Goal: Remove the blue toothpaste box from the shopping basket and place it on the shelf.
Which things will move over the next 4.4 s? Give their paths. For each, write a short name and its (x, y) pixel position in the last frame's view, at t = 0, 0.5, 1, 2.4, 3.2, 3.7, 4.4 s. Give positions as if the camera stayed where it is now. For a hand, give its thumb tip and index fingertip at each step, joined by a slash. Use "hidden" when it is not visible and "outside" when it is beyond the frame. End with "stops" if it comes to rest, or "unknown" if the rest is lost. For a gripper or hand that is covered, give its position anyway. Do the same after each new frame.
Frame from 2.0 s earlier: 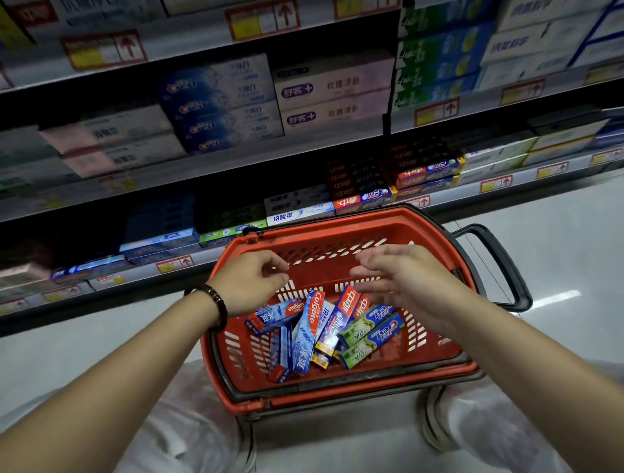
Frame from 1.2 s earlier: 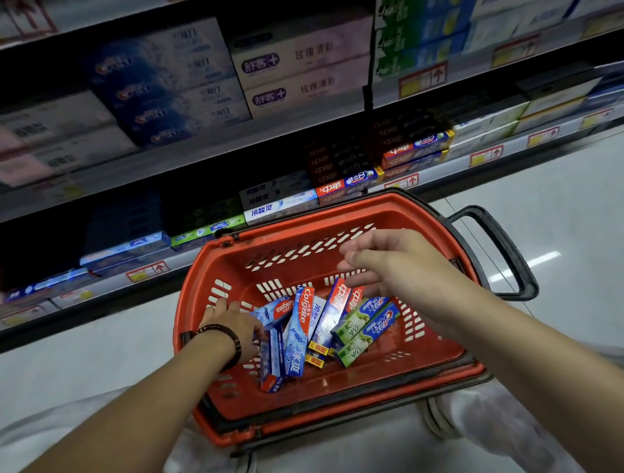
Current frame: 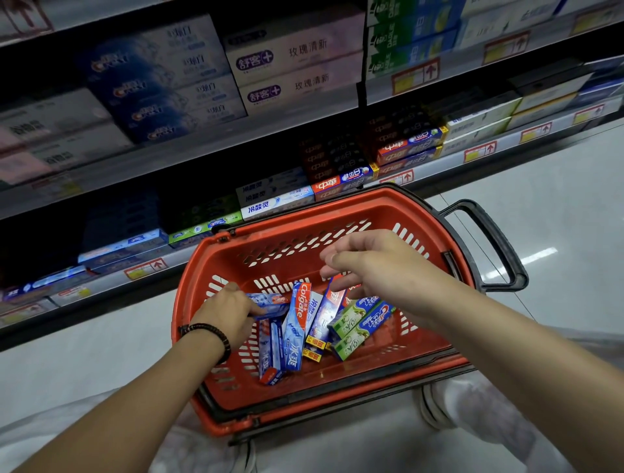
blue Colgate toothpaste box: (265, 305) (268, 303) (265, 276) (258, 243) (250, 233) (238, 225) (228, 228)
left hand: (249, 311)/(264, 305) (248, 291)/(257, 291) (246, 268)/(237, 249) (166, 218)/(188, 245) (161, 212)/(180, 235) (179, 222)/(179, 227) (245, 252)/(243, 188)
right hand: (330, 256)/(323, 262) (325, 262)/(315, 266) (320, 262)/(317, 260) (319, 227)/(315, 225) (320, 218)/(311, 215) (305, 207)/(302, 207) (288, 215)/(293, 214)

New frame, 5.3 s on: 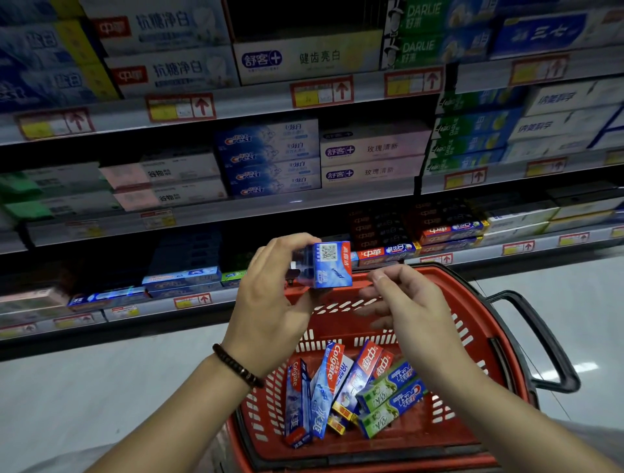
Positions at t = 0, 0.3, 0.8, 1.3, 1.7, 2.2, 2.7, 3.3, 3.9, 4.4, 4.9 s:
blue Colgate toothpaste box: (320, 264) (319, 258) (327, 259) (330, 261) (330, 258) (325, 264) (315, 273) (289, 269) (162, 258) (60, 265) (53, 285)
left hand: (322, 286)/(315, 243) (328, 282)/(306, 240) (319, 282)/(296, 243) (314, 280)/(290, 227) (287, 251)/(282, 243) (274, 259)/(255, 243) (261, 271)/(237, 267) (230, 283)/(205, 278) (58, 277)/(63, 263) outside outside
right hand: (377, 273)/(370, 283) (377, 272)/(373, 271) (375, 276)/(367, 280) (379, 275)/(381, 275) (385, 267)/(389, 263) (382, 273)/(387, 266) (379, 281)/(389, 280) (365, 269)/(377, 275) (245, 249)/(251, 257) (136, 246)/(148, 242) (115, 267)/(120, 266)

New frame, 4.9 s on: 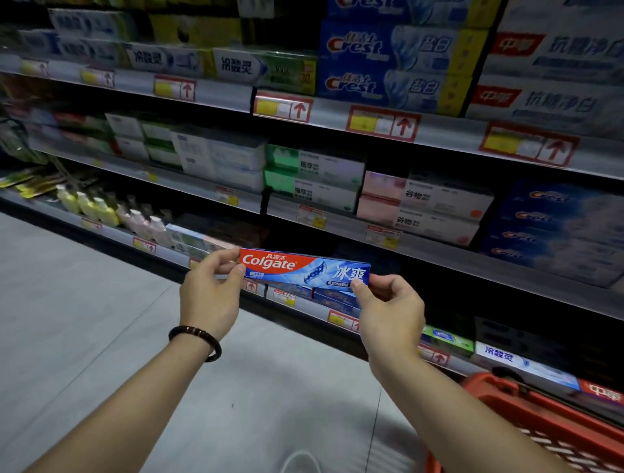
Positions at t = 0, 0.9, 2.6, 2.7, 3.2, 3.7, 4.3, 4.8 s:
blue Colgate toothpaste box: (304, 270) (290, 259) stops
left hand: (240, 264)/(237, 250) (257, 255)/(252, 246) (269, 257)/(266, 256) (269, 258)/(267, 256) (271, 259)/(267, 251) (275, 273)/(273, 264) (302, 287)/(294, 281) (332, 302)/(323, 294)
right hand: (359, 278)/(365, 280) (318, 262)/(326, 264) (319, 265)/(321, 267) (320, 266)/(322, 268) (322, 267)/(323, 262) (332, 276)/(331, 276) (359, 301)/(356, 290) (400, 323)/(402, 312)

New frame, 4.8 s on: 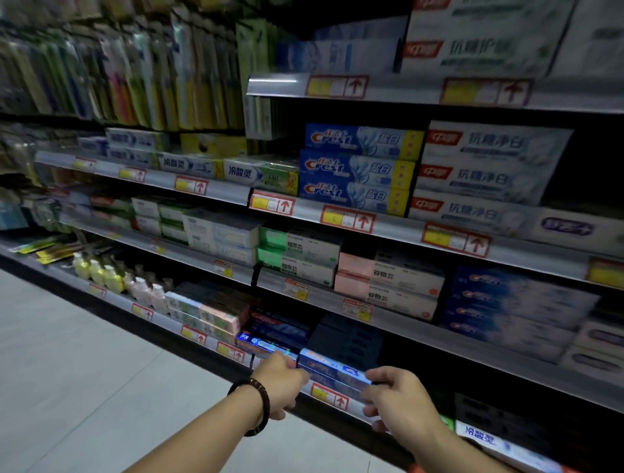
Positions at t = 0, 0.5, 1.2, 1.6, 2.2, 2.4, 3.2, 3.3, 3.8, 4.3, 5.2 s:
left hand: (304, 371)/(297, 363) (370, 390)/(363, 379) outside outside outside outside outside outside outside outside outside
right hand: (365, 393)/(367, 382) (446, 456)/(443, 433) outside outside outside outside outside outside outside outside outside

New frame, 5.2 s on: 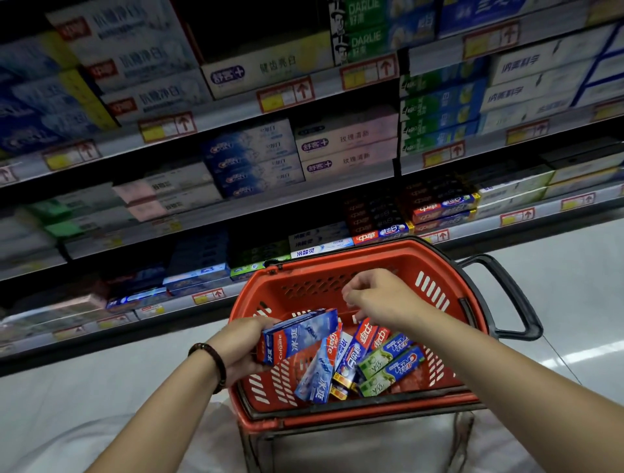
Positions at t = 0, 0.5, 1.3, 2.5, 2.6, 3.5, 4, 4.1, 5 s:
blue Colgate toothpaste box: (298, 335) (290, 308) (293, 274) (213, 266) (209, 264) (215, 271) (222, 270) (222, 271) (238, 273)
left hand: (278, 327)/(288, 331) (244, 288)/(263, 298) (216, 251)/(243, 275) (112, 283)/(150, 280) (103, 280)/(147, 274) (206, 281)/(189, 272) (222, 288)/(184, 250) (220, 289)/(188, 252) (163, 282)/(175, 286)
right hand: (347, 292)/(344, 298) (340, 291)/(349, 273) (327, 267)/(331, 260) (263, 249)/(266, 248) (259, 250)/(262, 249) (220, 279)/(241, 262) (180, 285)/(207, 276) (176, 286)/(209, 277) (242, 265)/(242, 265)

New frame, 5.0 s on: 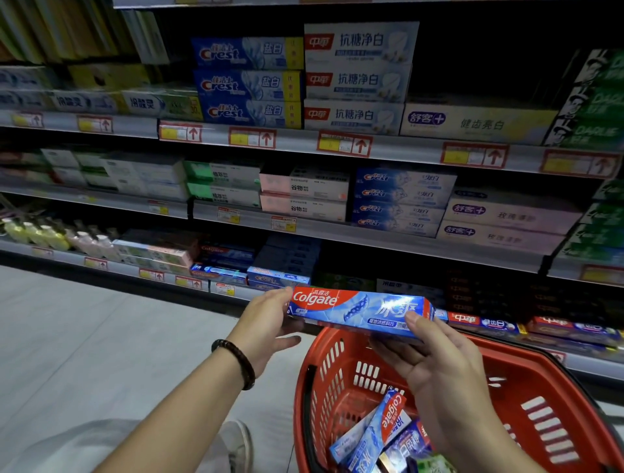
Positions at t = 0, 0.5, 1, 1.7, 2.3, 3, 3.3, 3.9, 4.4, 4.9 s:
blue Colgate toothpaste box: (359, 310) (342, 322) (305, 307) (224, 287) (210, 273) (214, 259) (211, 261) (219, 262) stops
left hand: (291, 287)/(294, 293) (277, 307)/(281, 304) (242, 287)/(242, 284) (176, 275)/(174, 272) (171, 275)/(172, 265) (187, 264)/(181, 254) (186, 263)/(180, 252) (196, 259)/(187, 250) (210, 265)/(198, 252) (217, 267)/(203, 253)
right hand: (407, 320)/(392, 314) (402, 337)/(380, 335) (366, 323)/(371, 331) (271, 287)/(270, 297) (248, 275)/(245, 273) (242, 272)/(239, 259) (239, 271)/(234, 259) (243, 273)/(250, 259) (240, 274)/(251, 259) (240, 278)/(240, 266)

